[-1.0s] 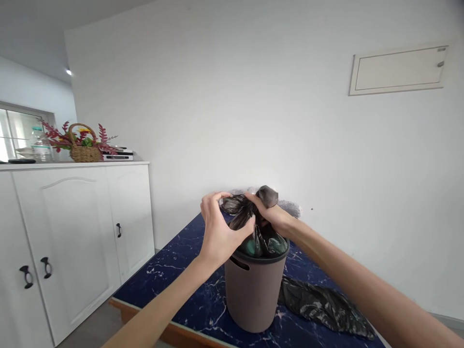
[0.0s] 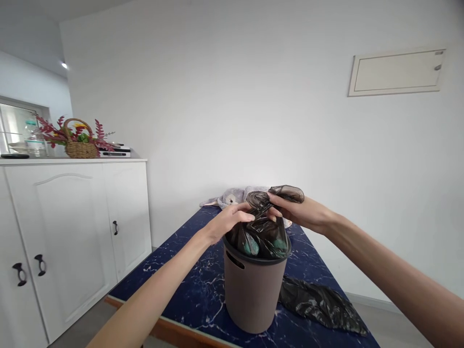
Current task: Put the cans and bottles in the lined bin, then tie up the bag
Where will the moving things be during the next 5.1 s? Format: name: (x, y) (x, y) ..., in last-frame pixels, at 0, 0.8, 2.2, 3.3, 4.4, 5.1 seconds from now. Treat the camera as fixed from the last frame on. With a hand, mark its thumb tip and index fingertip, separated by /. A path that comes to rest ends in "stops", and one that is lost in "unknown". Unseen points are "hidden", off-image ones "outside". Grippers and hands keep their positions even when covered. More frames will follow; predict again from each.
filled black trash bag: (261, 230) (261, 233) (252, 243) (327, 188) (319, 254) (319, 254)
left hand: (255, 221)/(266, 214) (252, 201)/(261, 219) (237, 202)/(238, 212) (202, 275)/(206, 276) (203, 278)/(207, 280) (205, 272)/(207, 274)

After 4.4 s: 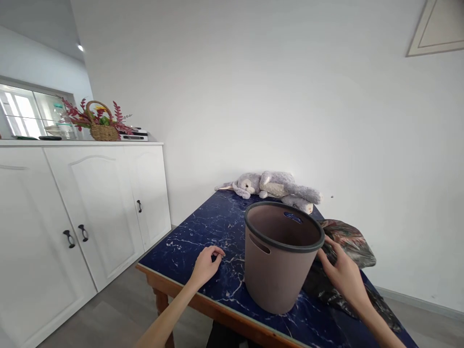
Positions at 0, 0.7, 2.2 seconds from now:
right hand: (318, 249)/(318, 238) (331, 295)/(326, 286) (333, 297)/(329, 293)

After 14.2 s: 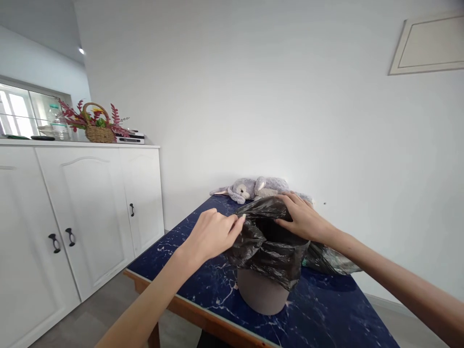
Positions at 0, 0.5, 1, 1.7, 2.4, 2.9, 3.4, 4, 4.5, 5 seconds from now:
filled black trash bag: (330, 260) (330, 260) (330, 260) (330, 260) (330, 260) (330, 260) (308, 242) (292, 247) (277, 246) (271, 251)
taupe plastic waste bin: (264, 284) (264, 284) (264, 284) (272, 275) (318, 281) (369, 288) stops
empty black bin liner: (268, 242) (270, 243) (272, 243) (274, 244) (329, 252) (382, 260) stops
left hand: (245, 220)/(233, 237) (238, 215)/(232, 240) (234, 217)/(236, 214) (233, 264)/(229, 245) (232, 265)/(233, 265) (233, 265)/(234, 266) (232, 267)/(234, 267) (233, 264)/(235, 265) (252, 254)/(255, 245) (233, 251)/(235, 244)
right hand: (274, 219)/(271, 200) (274, 206)/(275, 213) (290, 210)/(290, 213) (282, 258)/(290, 259) unknown

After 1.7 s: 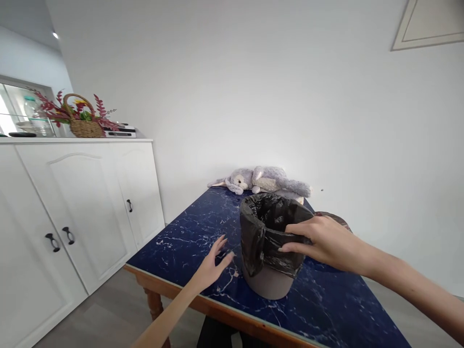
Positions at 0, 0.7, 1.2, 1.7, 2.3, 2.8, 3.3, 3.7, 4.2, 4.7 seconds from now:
filled black trash bag: (334, 220) (334, 220) (334, 220) (305, 228) (288, 234) (273, 234) (266, 239) (267, 239) (266, 247) (266, 260)
taupe plastic waste bin: (270, 263) (317, 267) (370, 272) stops
empty black bin liner: (271, 232) (327, 238) (380, 243) stops
left hand: (231, 254)/(227, 235) (231, 254)/(231, 254) (231, 255)/(232, 255) (230, 257)/(232, 256) (231, 253)/(234, 254) (250, 243)/(253, 234) (231, 241)/(233, 234) (241, 238)/(244, 237) (216, 226)/(221, 241) (255, 294)/(269, 291)

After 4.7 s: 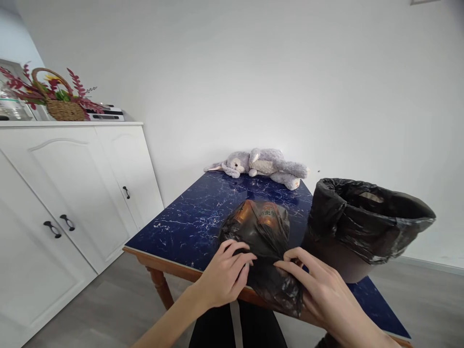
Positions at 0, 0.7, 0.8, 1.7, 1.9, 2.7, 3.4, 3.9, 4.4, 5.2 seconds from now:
filled black trash bag: (257, 237) (258, 233) (257, 236) (255, 241) (252, 245) (251, 246) (246, 247) (246, 247) (246, 244) (244, 242)
orange soda can: hidden hidden hidden hidden hidden (232, 234) (188, 208) stops
left hand: (246, 268)/(260, 264) (240, 268)/(258, 248) (248, 274)/(267, 256) (240, 271)/(248, 243) (233, 273)/(243, 267) (237, 243)/(231, 222) (194, 204)/(181, 199) (198, 222)/(197, 219) unknown
right hand: (300, 277)/(275, 267) (303, 311)/(264, 277) (300, 309)/(266, 272) (297, 257)/(295, 240) (296, 250)/(295, 237) (286, 253)/(284, 250) (286, 254)/(284, 251) (286, 252)/(283, 250) (280, 260)/(272, 249) (276, 262)/(268, 257)

